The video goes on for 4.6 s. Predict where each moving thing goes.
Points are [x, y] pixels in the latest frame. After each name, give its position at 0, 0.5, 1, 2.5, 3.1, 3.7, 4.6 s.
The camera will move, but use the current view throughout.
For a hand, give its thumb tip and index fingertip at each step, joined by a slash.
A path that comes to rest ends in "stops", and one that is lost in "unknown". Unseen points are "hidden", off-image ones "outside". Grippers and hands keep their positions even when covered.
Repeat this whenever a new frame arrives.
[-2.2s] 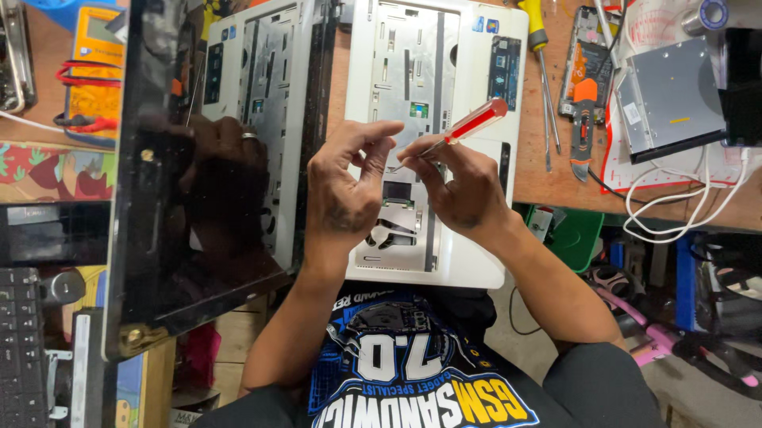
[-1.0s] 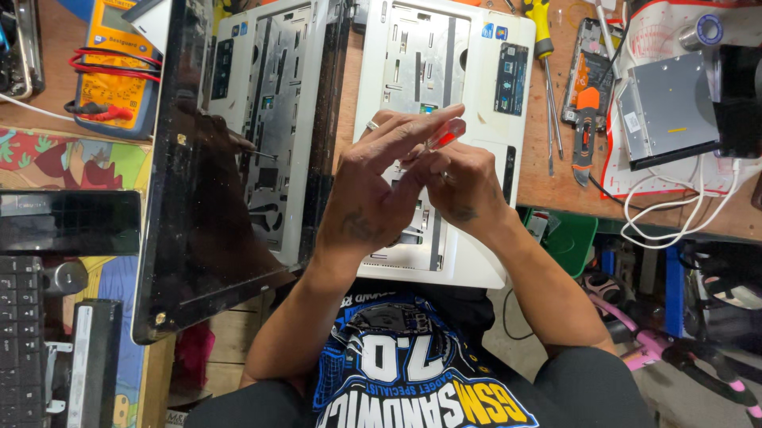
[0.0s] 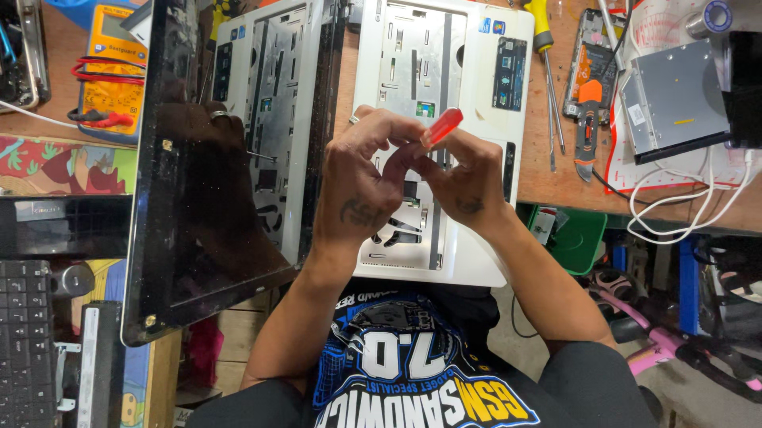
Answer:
red-handled screwdriver: [426, 141] [426, 146] [431, 141] [496, 101] [628, 100] outside [674, 127]
left hand: [417, 142]/[423, 128] [419, 148]/[424, 141] [421, 153]/[436, 133] [401, 168]/[397, 165] [449, 133]/[430, 135] [567, 88]/[568, 88] [415, 82]/[427, 74]
right hand: [411, 156]/[417, 144] [414, 168]/[409, 150] [418, 160]/[414, 155] [446, 144]/[447, 124] [538, 128]/[548, 114] [678, 153]/[694, 141] [575, 130]/[594, 117]

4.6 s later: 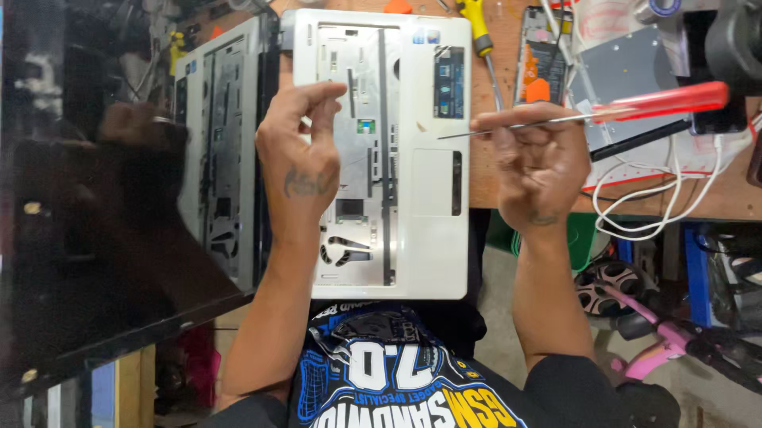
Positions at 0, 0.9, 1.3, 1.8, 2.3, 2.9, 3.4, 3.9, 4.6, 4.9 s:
red-handled screwdriver: [593, 115] [342, 105] [342, 106] [318, 117] [321, 124] [318, 125] [318, 122] [315, 118] [314, 115] [310, 124]
left hand: [329, 99]/[344, 89] [282, 153]/[290, 123] [284, 152]/[293, 124] [290, 130]/[285, 96] [313, 121]/[302, 115] [324, 118]/[296, 109] [302, 128]/[306, 116] [315, 121]/[299, 120] [310, 124]/[309, 108] [319, 122]/[304, 136]
right hand: [499, 128]/[516, 112] [324, 135]/[321, 122] [322, 136]/[319, 125] [331, 139]/[319, 131] [333, 145]/[319, 138] [329, 147]/[316, 140] [328, 148]/[315, 145] [331, 145]/[323, 136] [327, 144]/[322, 136] [319, 149]/[318, 136]

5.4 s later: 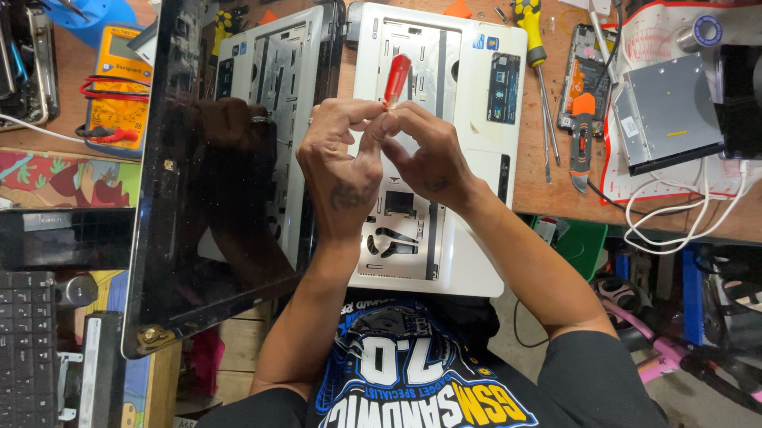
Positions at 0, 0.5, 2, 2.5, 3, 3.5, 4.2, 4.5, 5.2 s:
red-handled screwdriver: [388, 103] [453, 72] outside [605, 51] [425, 36] [422, 40] [403, 62] [396, 64] [391, 65]
left hand: [391, 111]/[382, 110] [384, 137]/[384, 116] [536, 77]/[555, 71] [389, 31]/[396, 25] [355, 84]/[372, 66] [339, 98]/[350, 78] [400, 73]/[402, 36] [414, 58]/[394, 57] [403, 65]/[394, 74]
right hand: [378, 142]/[382, 129] [403, 113]/[409, 108] [666, 114]/[667, 109] [519, 87]/[542, 64] [397, 76]/[404, 60] [393, 82]/[405, 67] [394, 88]/[393, 91] [395, 91]/[384, 82] [388, 91]/[392, 79]

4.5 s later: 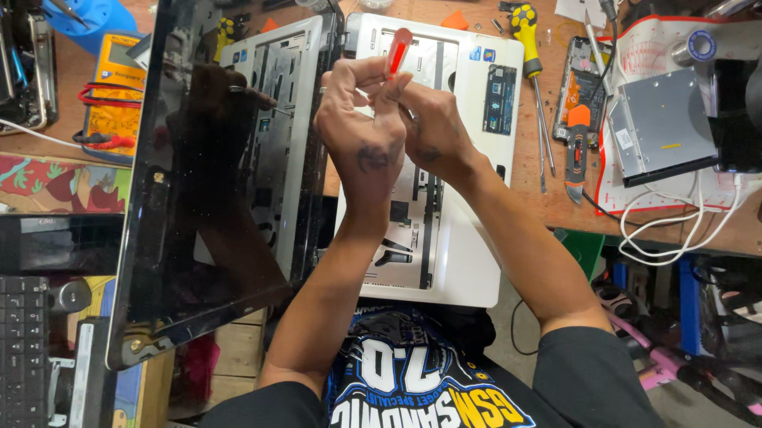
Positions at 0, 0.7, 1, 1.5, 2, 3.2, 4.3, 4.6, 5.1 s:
red-handled screwdriver: [391, 75] [385, 76] [387, 75] [385, 74] [391, 65] [389, 68] [421, 32] [455, 16] [542, 40]
left hand: [406, 70]/[387, 68] [397, 76]/[388, 85] [402, 76]/[390, 82] [394, 78]/[388, 85] [389, 80]/[391, 64] [392, 82]/[386, 73] [366, 86]/[370, 74] [398, 110]/[390, 92] [451, 94]/[449, 91]
right hand: [391, 101]/[380, 92] [384, 101]/[387, 89] [390, 98]/[384, 87] [387, 102]/[386, 91] [384, 103]/[379, 88] [385, 97]/[385, 92] [394, 81]/[393, 66] [413, 71]/[414, 54] [492, 70]/[497, 56]

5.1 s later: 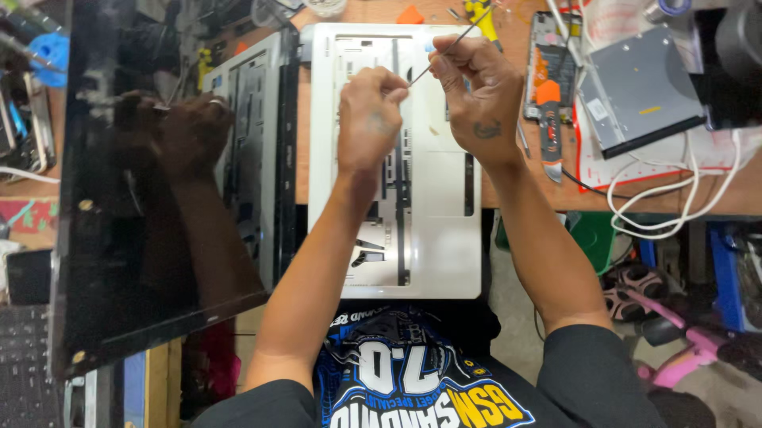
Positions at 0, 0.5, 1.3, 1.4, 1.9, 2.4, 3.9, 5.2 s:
red-handled screwdriver: [479, 21] [507, 41] [478, 53] [484, 54] [602, 32] [634, 42] outside outside
left hand: [403, 88]/[402, 85] [362, 115]/[365, 105] [373, 128]/[374, 126] [374, 126]/[372, 125] [477, 91]/[478, 92] [505, 87]/[512, 86] [381, 129]/[364, 114] outside
right hand: [434, 60]/[437, 44] [451, 80]/[454, 74] [422, 95]/[423, 86] [428, 94]/[431, 85] [534, 68]/[537, 62] [566, 75]/[571, 67] [354, 32]/[361, 24] [356, 49]/[366, 37]

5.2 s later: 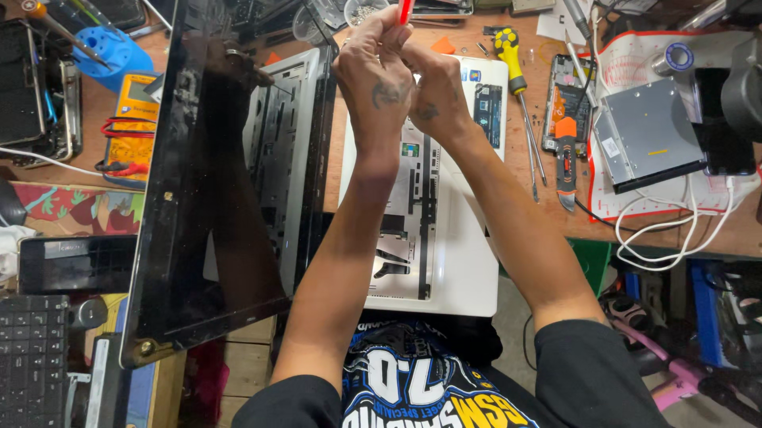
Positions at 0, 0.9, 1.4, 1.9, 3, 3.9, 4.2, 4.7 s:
red-handled screwdriver: [402, 23] [399, 27] [403, 27] [397, 30] [398, 27] [422, 14] [432, 15] [532, 29]
left hand: [398, 20]/[398, 4] [406, 29]/[395, 19] [399, 40]/[397, 33] [404, 39]/[401, 28] [404, 37]/[393, 31] [377, 51]/[381, 41] [388, 87]/[380, 71] [443, 102]/[443, 102]
right hand: [396, 74]/[407, 65] [394, 62]/[395, 60] [393, 62]/[394, 57] [395, 68]/[393, 65] [397, 62]/[399, 55] [396, 57]/[396, 42] [405, 47]/[406, 33] [500, 48]/[502, 37]

